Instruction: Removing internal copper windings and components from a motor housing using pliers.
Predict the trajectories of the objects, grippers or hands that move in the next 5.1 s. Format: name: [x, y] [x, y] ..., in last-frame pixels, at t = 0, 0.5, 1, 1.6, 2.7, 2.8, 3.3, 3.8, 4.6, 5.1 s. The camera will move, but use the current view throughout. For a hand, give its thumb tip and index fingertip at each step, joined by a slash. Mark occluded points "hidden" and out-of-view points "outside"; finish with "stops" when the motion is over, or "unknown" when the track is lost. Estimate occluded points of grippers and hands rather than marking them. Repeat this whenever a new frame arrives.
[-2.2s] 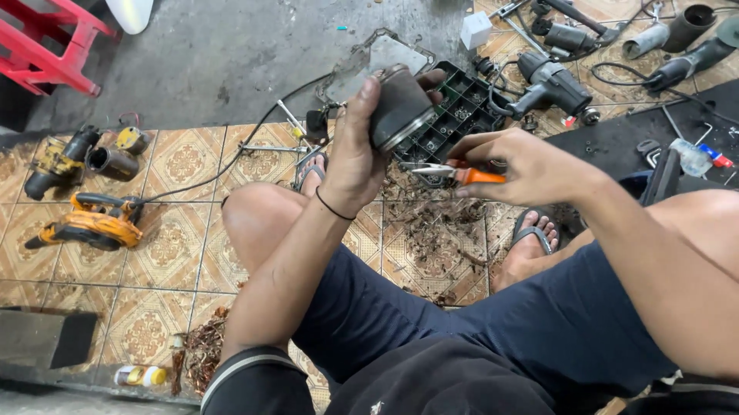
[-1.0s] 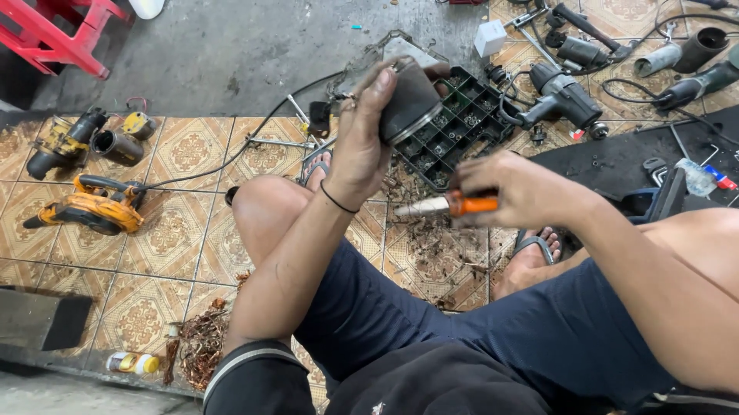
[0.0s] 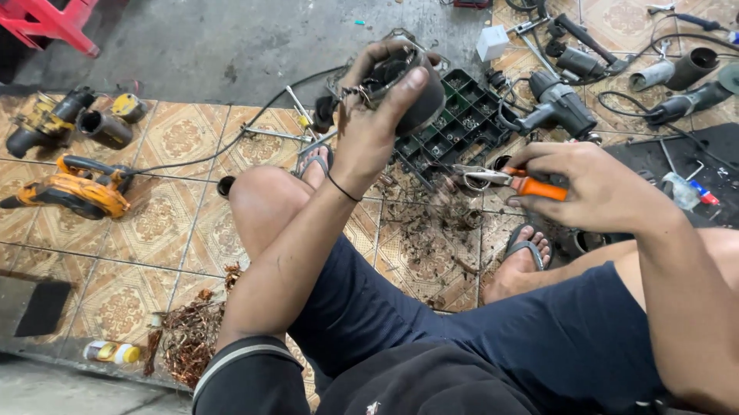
dark cylindrical motor housing: [406, 90] [394, 79] [380, 78] [444, 117] [428, 119] [428, 117] [434, 118] [423, 109] [429, 112] [435, 121]
orange-handled needle-nose pliers: [516, 182] [477, 190] [491, 213] [515, 175] [514, 165] [514, 161] [514, 167] [489, 164] [475, 165] [505, 170]
left hand: [421, 81]/[409, 46] [400, 66]/[393, 36] [367, 57]/[379, 38] [446, 98]/[452, 73] [432, 88]/[431, 77] [436, 87]/[432, 74] [441, 87]/[437, 76] [425, 88]/[419, 66] [433, 91]/[429, 70] [433, 97]/[436, 74]
right hand: [531, 205]/[527, 190] [487, 209]/[479, 195] [506, 233]/[503, 223] [518, 198]/[521, 187] [518, 176]/[536, 178] [513, 176]/[540, 180] [510, 176]/[543, 192] [485, 186]/[502, 168] [475, 183]/[492, 167] [509, 189]/[519, 181]

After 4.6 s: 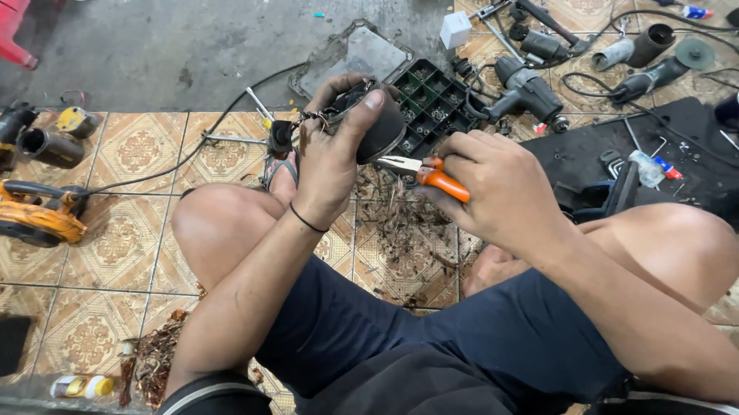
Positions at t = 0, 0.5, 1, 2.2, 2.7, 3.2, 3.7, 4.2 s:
dark cylindrical motor housing: [373, 123] [379, 132] [378, 129] [392, 155] [406, 158] [414, 157] [413, 161] [399, 160]
orange-handled needle-nose pliers: [427, 172] [455, 177] [459, 164] [573, 163] [443, 157] [448, 171] [483, 188] [496, 190]
left hand: [373, 103]/[370, 79] [372, 110]/[377, 83] [369, 109]/[373, 81] [436, 164]/[403, 106] [444, 167]/[410, 111] [447, 169]/[415, 109] [442, 173]/[419, 115] [426, 159]/[407, 116]
right hand: [428, 190]/[444, 173] [461, 195]/[469, 187] [460, 188]/[473, 176] [576, 215]/[594, 167] [482, 159]/[480, 150] [471, 185]/[476, 158] [486, 223]/[502, 183] [496, 220]/[520, 187]

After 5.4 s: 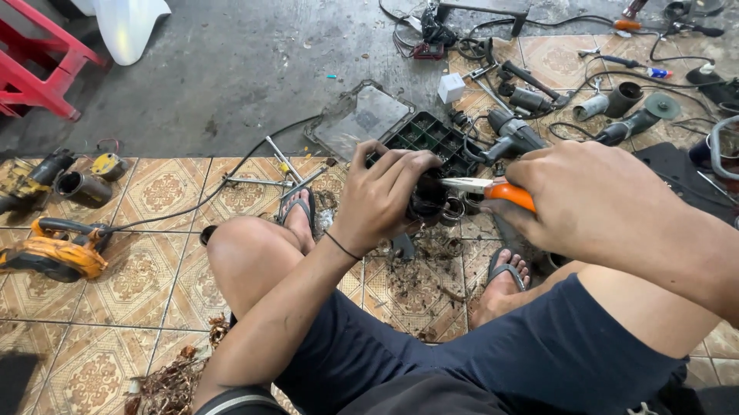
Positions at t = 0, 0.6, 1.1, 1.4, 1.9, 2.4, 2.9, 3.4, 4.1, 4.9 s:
dark cylindrical motor housing: [424, 194] [423, 197] [423, 197] [420, 196] [413, 190] [423, 211] [434, 217] [431, 215] [383, 158] [396, 168]
orange-handled needle-nose pliers: [494, 189] [478, 200] [435, 205] [432, 202] [508, 190] [496, 203] [504, 208] [501, 213] [449, 219] [436, 235]
left hand: [443, 196]/[435, 157] [442, 195]/[436, 162] [436, 199]/[437, 165] [429, 202]/[437, 159] [442, 192]/[425, 149] [464, 226]/[439, 175] [473, 240]/[446, 175] [463, 226]/[438, 175] [360, 130]/[382, 113] [372, 140]/[409, 129]
right hand: [498, 207]/[538, 199] [483, 218]/[523, 212] [444, 223]/[474, 218] [441, 221]/[464, 211] [520, 212]/[544, 193] [500, 219]/[484, 193] [494, 228]/[499, 210] [495, 235]/[501, 208] [443, 234]/[469, 237] [435, 252]/[457, 249]

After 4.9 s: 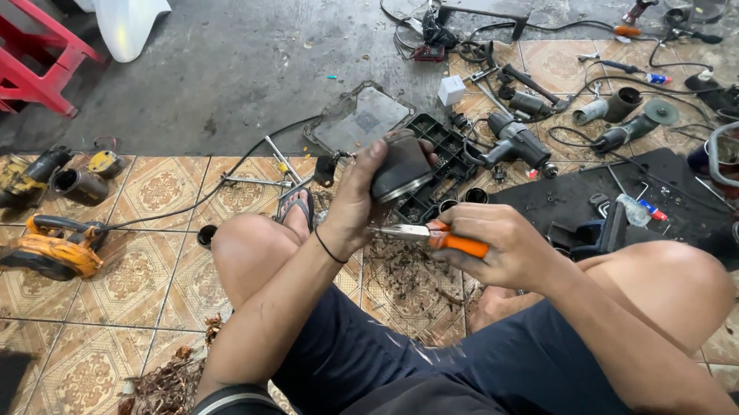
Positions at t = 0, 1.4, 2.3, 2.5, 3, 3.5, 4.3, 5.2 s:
dark cylindrical motor housing: [400, 168] [419, 212] [439, 193] [432, 192] [427, 189] [428, 193] [426, 198] [422, 191]
orange-handled needle-nose pliers: [438, 235] [477, 218] [461, 184] [465, 195] [475, 225] [535, 224] [475, 224] [522, 249]
left hand: [377, 140]/[412, 130] [459, 246]/[432, 174] [447, 185]/[441, 152] [445, 174]/[439, 157] [445, 186]/[432, 154] [454, 196]/[437, 158] [444, 199]/[434, 166] [444, 198]/[434, 155]
right hand: [436, 252]/[458, 249] [476, 239]/[471, 214] [484, 197]/[502, 196] [461, 191]/[480, 190] [479, 253]/[495, 222] [550, 246]/[580, 240] [478, 251]/[500, 230] [542, 274]/[559, 266]

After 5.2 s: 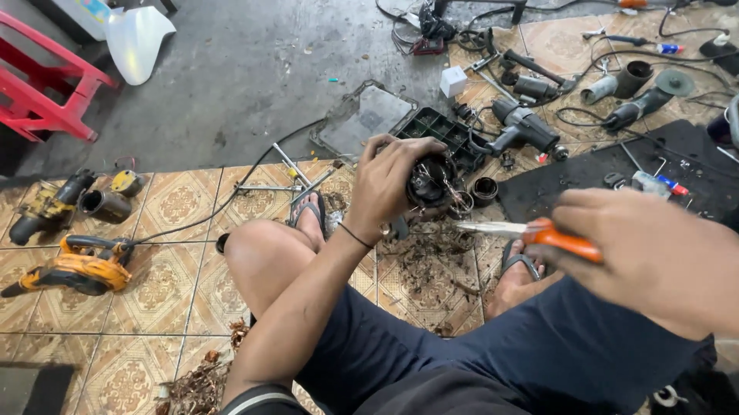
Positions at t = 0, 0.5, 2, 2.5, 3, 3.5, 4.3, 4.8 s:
dark cylindrical motor housing: [430, 181] [442, 195] [449, 198] [444, 212] [459, 212] [459, 207] [402, 137] [407, 149]
orange-handled needle-nose pliers: [536, 233] [542, 192] [478, 197] [532, 200] [532, 214] [526, 213] [481, 203] [480, 196]
loose copper wire strands: [456, 196] [464, 198] hidden [459, 229] [478, 250] [525, 306] [480, 363] [379, 321]
left hand: [453, 187]/[440, 144] [447, 176]/[459, 158] [467, 200]/[459, 159] [487, 238]/[459, 177] [488, 250]/[472, 171] [490, 228]/[468, 167] [376, 108]/[406, 108] [384, 122]/[404, 128]
right hand: [557, 257]/[575, 247] [553, 211]/[582, 196] [473, 218]/[506, 197] [544, 215]/[525, 195] [517, 223]/[501, 197] [518, 233]/[504, 206] [483, 216]/[480, 221] [479, 194]/[501, 226]

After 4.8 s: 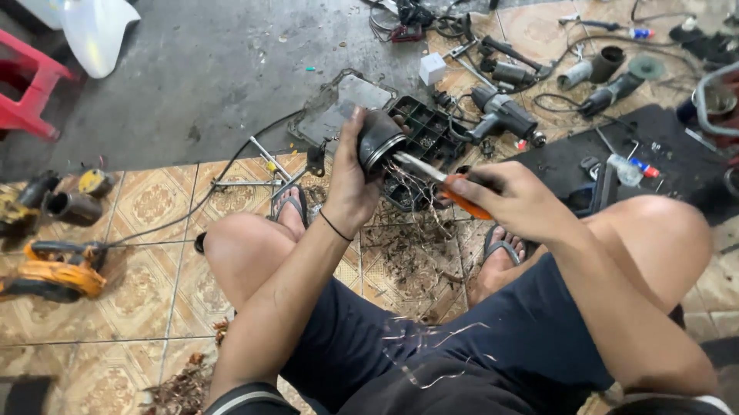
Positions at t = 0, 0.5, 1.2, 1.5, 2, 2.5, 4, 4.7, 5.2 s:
dark cylindrical motor housing: [379, 139] [397, 144] [356, 129] [353, 129] [349, 126] [259, 105] [356, 117] [380, 143] [389, 152]
orange-handled needle-nose pliers: [453, 184] [439, 175] [455, 195] [458, 205] [425, 225] [490, 144] [426, 180] [445, 176] [436, 190]
left hand: [353, 113]/[376, 118] [377, 114]/[396, 121] [326, 95]/[350, 101] [330, 105]/[355, 104] [334, 110]/[330, 98] [216, 91]/[241, 73] [345, 103]/[348, 93] [362, 115]/[388, 104] [368, 126]/[405, 115]
right hand: [451, 182]/[475, 213] [439, 182]/[460, 209] [458, 202]/[466, 222] [464, 220]/[479, 224] [427, 242]/[445, 231] [494, 160]/[505, 154] [434, 199]/[432, 184] [446, 188]/[466, 191] [439, 201]/[461, 200]

